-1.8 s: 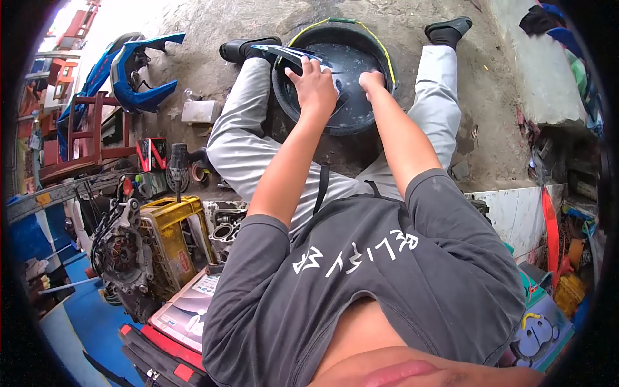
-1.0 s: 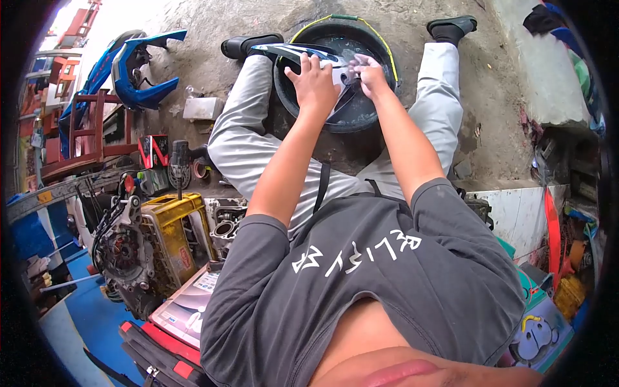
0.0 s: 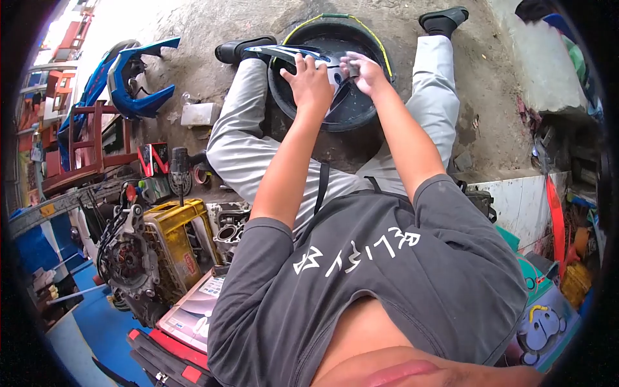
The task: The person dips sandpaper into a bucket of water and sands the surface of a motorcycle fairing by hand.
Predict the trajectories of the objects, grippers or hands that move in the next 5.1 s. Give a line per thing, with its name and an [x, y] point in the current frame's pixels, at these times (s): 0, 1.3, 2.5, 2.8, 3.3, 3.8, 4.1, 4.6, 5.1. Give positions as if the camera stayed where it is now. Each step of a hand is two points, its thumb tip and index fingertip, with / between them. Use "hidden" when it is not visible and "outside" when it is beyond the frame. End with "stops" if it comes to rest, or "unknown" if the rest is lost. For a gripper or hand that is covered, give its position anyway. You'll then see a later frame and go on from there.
right hand: [353, 62]/[349, 54] [355, 67]/[355, 59] [358, 70]/[358, 64] [356, 67]/[351, 60] [357, 68]/[351, 59] [361, 78]/[362, 72] [358, 67]/[355, 61] [353, 70]/[351, 64] [351, 71]/[350, 66]

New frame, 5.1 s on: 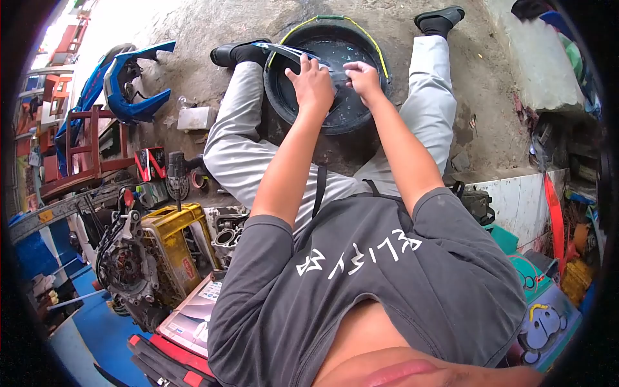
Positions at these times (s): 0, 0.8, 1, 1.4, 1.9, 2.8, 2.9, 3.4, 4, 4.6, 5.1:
white and blue motorcycle fairing: [308, 64] [309, 66] [309, 67] [309, 67] [302, 73] [303, 70] [303, 69] [309, 69] [323, 66] [319, 66] [318, 63]
small dark piece of sandpaper: hidden hidden hidden hidden [353, 71] [354, 68] [354, 67] [355, 66] [367, 61] [380, 55] [366, 58]
left hand: [326, 88]/[321, 71] [329, 91]/[322, 70] [329, 92]/[322, 70] [329, 89]/[320, 67] [314, 87]/[293, 70] [312, 87]/[290, 66] [312, 86]/[291, 64] [317, 86]/[296, 63] [322, 86]/[310, 64] [317, 79]/[308, 61] [317, 82]/[306, 63]
right hand: [347, 73]/[345, 68] [355, 65]/[354, 60] [359, 76]/[359, 71] [358, 70]/[356, 64] [352, 76]/[350, 69] [343, 79]/[343, 76] [343, 77]/[343, 75] [348, 68]/[348, 67] [349, 65]/[349, 62] [380, 52]/[380, 50] [363, 56]/[361, 53]

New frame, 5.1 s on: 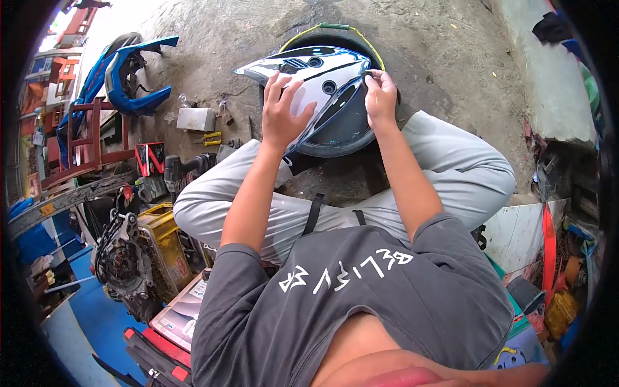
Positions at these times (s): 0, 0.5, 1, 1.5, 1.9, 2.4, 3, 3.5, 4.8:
white and blue motorcycle fairing: [314, 82] [332, 83] [326, 87] [334, 88] stops
small dark piece of sandpaper: [368, 76] [377, 77] [385, 73] [386, 69] hidden hidden hidden hidden hidden
left hand: [311, 103]/[301, 82] [330, 102]/[323, 81] [324, 109]/[319, 91] [337, 105]/[332, 80] [339, 101]/[335, 74] stops
right hand: [366, 75]/[364, 71] [376, 74]/[375, 71] [386, 74]/[383, 70] [384, 69]/[380, 63] [370, 71]/[366, 69] [373, 68]/[367, 64] [374, 68]/[368, 63] [374, 69]/[371, 64] [371, 71]/[367, 68]

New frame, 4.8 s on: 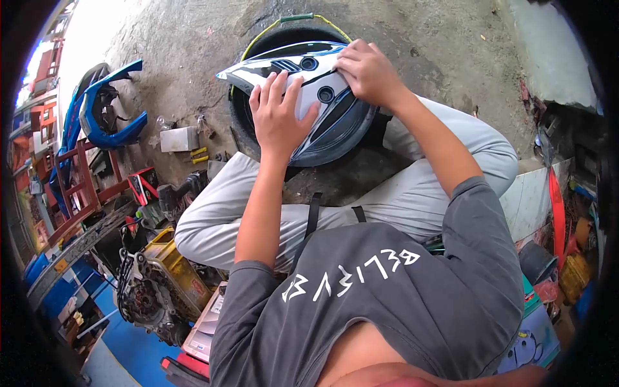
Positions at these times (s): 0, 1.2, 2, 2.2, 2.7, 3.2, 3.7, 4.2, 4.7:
right hand: [345, 63]/[341, 60] [341, 69]/[334, 65] [343, 62]/[337, 56] [345, 64]/[339, 60] [329, 73]/[341, 51] [332, 87]/[345, 60] [333, 66]/[339, 47] [341, 65]/[340, 47] [343, 84]/[338, 68]

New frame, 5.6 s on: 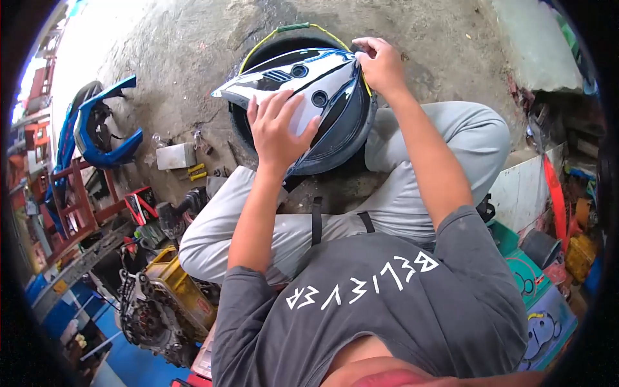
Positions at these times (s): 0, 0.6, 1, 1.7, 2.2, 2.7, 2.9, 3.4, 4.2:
white and blue motorcycle fairing: [300, 95] [308, 93] [314, 93] [309, 93] stops
left hand: [311, 117]/[298, 95] [288, 101]/[261, 84] [318, 104]/[289, 79] [324, 109]/[309, 80] [322, 112]/[304, 84] stops
right hand: [360, 53]/[353, 42] [361, 51]/[354, 43] [355, 75]/[348, 64] [351, 73]/[347, 66] [351, 74]/[345, 68] [353, 79]/[349, 73] [348, 66]/[344, 61] [351, 69]/[345, 62] [348, 66]/[340, 60]

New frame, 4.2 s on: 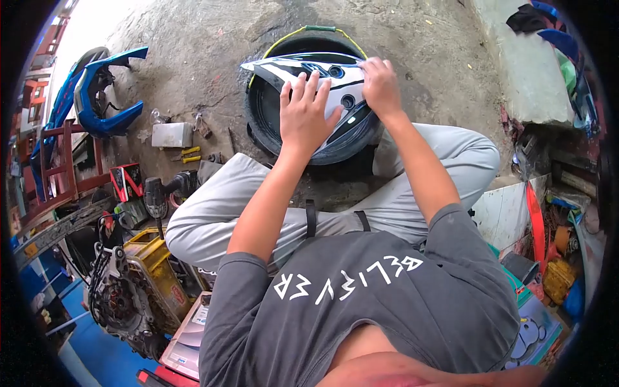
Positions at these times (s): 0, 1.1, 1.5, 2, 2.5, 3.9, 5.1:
small dark piece of sandpaper: hidden hidden hidden hidden hidden [377, 71] [369, 131]
left hand: [339, 107]/[328, 80] [339, 106]/[328, 79] [341, 107]/[330, 75] [320, 125]/[337, 74] [304, 119]/[340, 75] [329, 120]/[331, 68] [331, 87]/[333, 53]
right hand: [366, 71]/[360, 65] [368, 76]/[362, 70] [367, 72]/[362, 69] [373, 80]/[368, 71] [370, 77]/[363, 70] [377, 72]/[371, 64] [362, 132]/[362, 125]

